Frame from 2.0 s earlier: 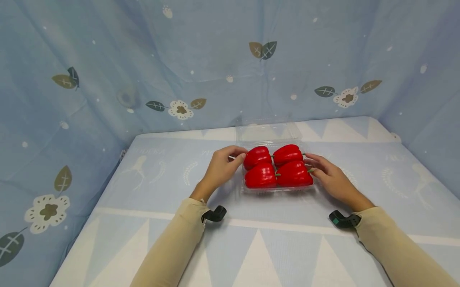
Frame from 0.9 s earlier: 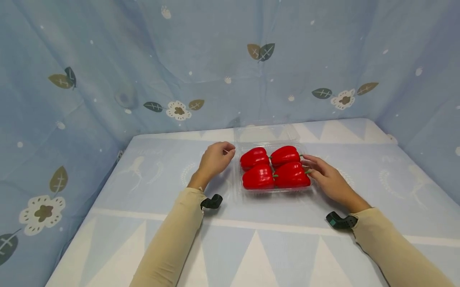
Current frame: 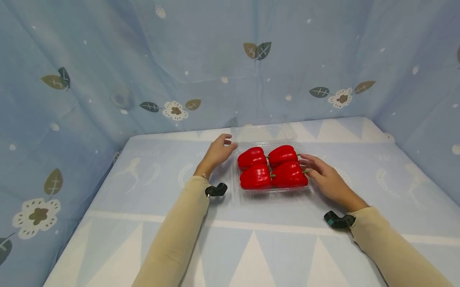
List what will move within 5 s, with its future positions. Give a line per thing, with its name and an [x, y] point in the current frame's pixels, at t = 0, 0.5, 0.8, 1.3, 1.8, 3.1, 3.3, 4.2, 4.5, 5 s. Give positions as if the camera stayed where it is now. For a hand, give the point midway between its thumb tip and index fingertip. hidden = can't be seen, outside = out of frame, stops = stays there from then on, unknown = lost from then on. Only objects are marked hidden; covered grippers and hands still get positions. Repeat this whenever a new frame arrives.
left hand: [232, 140] [235, 138] [236, 139] [235, 136] [231, 130] [227, 125] [227, 125] [225, 120] stops

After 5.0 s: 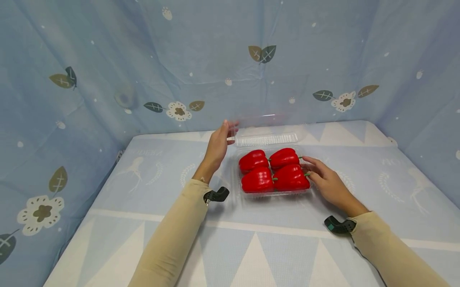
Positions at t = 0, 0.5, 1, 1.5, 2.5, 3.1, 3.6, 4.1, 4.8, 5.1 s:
clear plastic clamshell box with hinged lid: [273, 159] [273, 161] [274, 164] [276, 165] [274, 166] [274, 167] stops
left hand: [231, 122] [234, 129] [238, 137] [242, 150] [244, 173] [242, 178] [240, 180] [232, 181] [232, 184] [233, 185]
right hand: [304, 164] [304, 165] [303, 165] [305, 164] [312, 160] [313, 162] [312, 165] [311, 170] stops

